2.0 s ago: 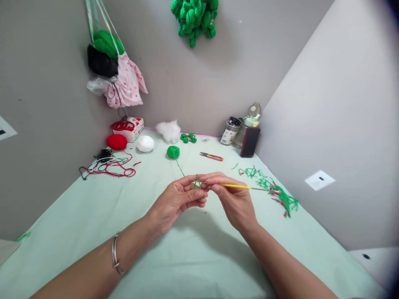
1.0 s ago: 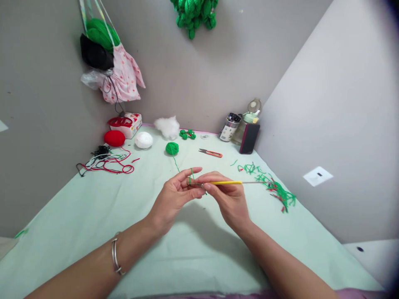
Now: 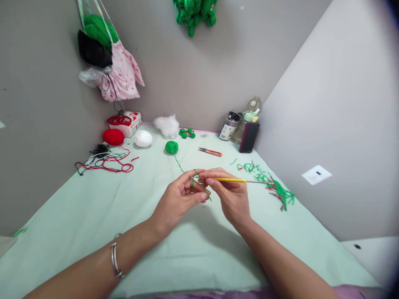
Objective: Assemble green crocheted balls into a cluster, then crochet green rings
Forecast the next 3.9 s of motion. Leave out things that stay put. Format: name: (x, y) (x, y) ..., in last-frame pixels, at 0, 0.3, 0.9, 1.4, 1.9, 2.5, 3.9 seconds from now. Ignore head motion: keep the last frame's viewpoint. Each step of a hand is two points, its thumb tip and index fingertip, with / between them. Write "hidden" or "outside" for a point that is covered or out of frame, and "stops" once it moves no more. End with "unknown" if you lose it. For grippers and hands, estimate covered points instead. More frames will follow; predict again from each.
yellow-handled crochet hook: (230, 180) (229, 179) (230, 182) (233, 193) (232, 181) (232, 176) (238, 188)
left hand: (209, 194)/(207, 175) (209, 196)/(208, 176) (204, 183)/(210, 179) (204, 187)/(204, 174) (205, 186)/(201, 169) (202, 183)/(199, 165) (200, 182)/(202, 165)

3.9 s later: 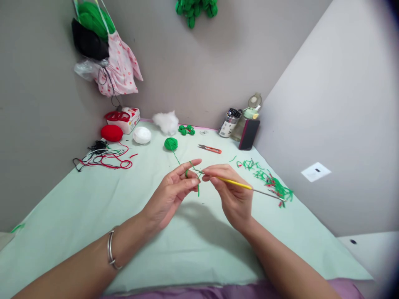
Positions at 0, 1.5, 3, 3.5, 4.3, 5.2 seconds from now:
yellow-handled crochet hook: (238, 184) (217, 212) (239, 167) stops
left hand: (199, 177)/(201, 160) (200, 177)/(204, 163) (196, 175)/(203, 165) (200, 178)/(205, 161) (203, 180)/(207, 169) (201, 176)/(200, 159)
right hand: (213, 178)/(205, 173) (208, 188)/(195, 186) (225, 167)/(219, 170) (223, 167)/(217, 169) (220, 171)/(212, 173) (220, 173)/(211, 175)

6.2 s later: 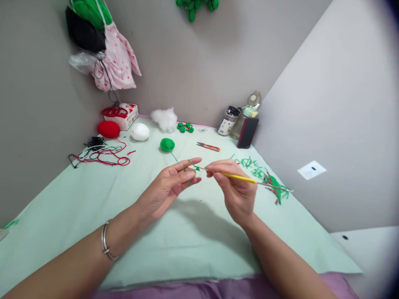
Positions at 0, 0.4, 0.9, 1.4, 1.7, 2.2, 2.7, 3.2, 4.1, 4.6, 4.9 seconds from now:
yellow-handled crochet hook: (240, 178) (237, 165) (237, 162) (233, 172) (237, 163) (239, 175) (215, 208) (240, 171) (238, 164) (239, 179) (231, 178)
green yarn crochet ring: (197, 169) (195, 172) (197, 175) (201, 176) (200, 175) (196, 171) (199, 176) (195, 170) (202, 177) (198, 172) (201, 175)
left hand: (196, 172)/(201, 160) (192, 171)/(201, 162) (196, 177)/(205, 161) (202, 180)/(205, 165) (197, 173)/(201, 163) (195, 172)/(199, 159) (200, 177)/(199, 159) (193, 172)/(200, 160) (198, 175)/(202, 163) (197, 172)/(200, 161) (200, 176)/(197, 157)
right hand: (215, 174)/(207, 170) (220, 166)/(214, 168) (223, 163)/(217, 167) (212, 174)/(205, 173) (220, 167)/(210, 170) (216, 175)/(208, 171) (204, 184)/(195, 180) (219, 170)/(211, 168) (221, 169)/(211, 170) (216, 176)/(207, 172) (210, 175)/(202, 173)

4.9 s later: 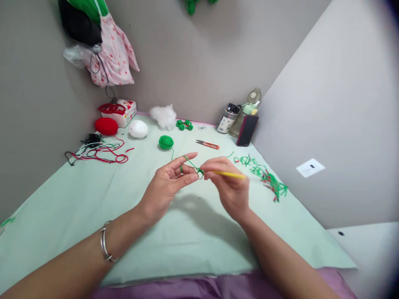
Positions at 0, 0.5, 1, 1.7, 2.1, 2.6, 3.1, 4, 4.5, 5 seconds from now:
yellow-handled crochet hook: (231, 174) (240, 165) (235, 161) (236, 166) (215, 203) (234, 169) (240, 160) (231, 193) (220, 197) (231, 175)
left hand: (200, 173)/(196, 154) (193, 169)/(200, 158) (197, 173)/(203, 158) (201, 176)/(205, 162) (198, 171)/(200, 159) (199, 173)/(197, 154) (193, 169)/(200, 160) (196, 170)/(202, 161) (199, 172)/(199, 157) (199, 174)/(199, 153)
right hand: (209, 172)/(202, 170) (219, 165)/(212, 165) (221, 162)/(214, 164) (215, 169)/(208, 169) (206, 182)/(194, 179) (213, 170)/(205, 169) (225, 160)/(219, 162) (210, 179)/(199, 176) (205, 180)/(196, 175) (209, 174)/(200, 171)

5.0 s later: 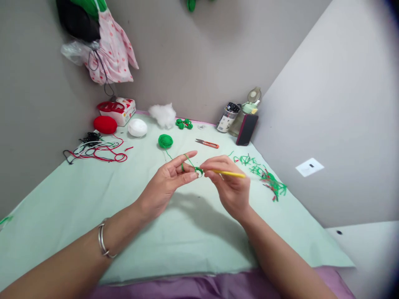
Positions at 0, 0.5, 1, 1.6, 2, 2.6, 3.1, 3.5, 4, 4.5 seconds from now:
yellow-handled crochet hook: (231, 174) (239, 161) (234, 160) (240, 162) (222, 194) (237, 159) (237, 159) (230, 169) stops
left hand: (199, 173)/(198, 152) (190, 169)/(198, 160) (197, 171)/(202, 161) (195, 168)/(199, 157) (200, 172)/(203, 158) (193, 169)/(200, 158) (194, 172)/(201, 156) (200, 178)/(206, 163) (199, 173)/(200, 159) (198, 171)/(200, 160)
right hand: (208, 173)/(200, 170) (221, 162)/(214, 163) (219, 163)/(210, 165) (220, 165)/(211, 166) (206, 178)/(195, 174) (223, 158)/(216, 161) (222, 160)/(217, 163) (209, 171)/(201, 170) (213, 167)/(205, 167) (211, 168)/(204, 166)

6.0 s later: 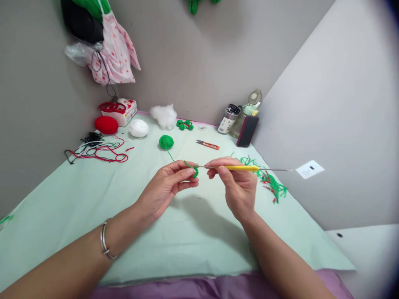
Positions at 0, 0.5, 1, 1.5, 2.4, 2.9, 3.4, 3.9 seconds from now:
yellow-handled crochet hook: (241, 168) (235, 176) (239, 164) (240, 163) (237, 195) (243, 170) (239, 198) (240, 184)
left hand: (195, 169)/(196, 167) (202, 174)/(202, 169) (198, 174)/(200, 162) (196, 170)/(197, 167) (196, 168)/(195, 165) (194, 167)/(197, 158) (194, 167)/(196, 158) (196, 170)/(200, 161)
right hand: (220, 167)/(212, 166) (213, 173)/(206, 171) (221, 168)/(212, 168) (221, 166)/(212, 168) (211, 181)/(200, 178) (220, 171)/(211, 169) (212, 184)/(202, 179) (217, 178)/(208, 174)

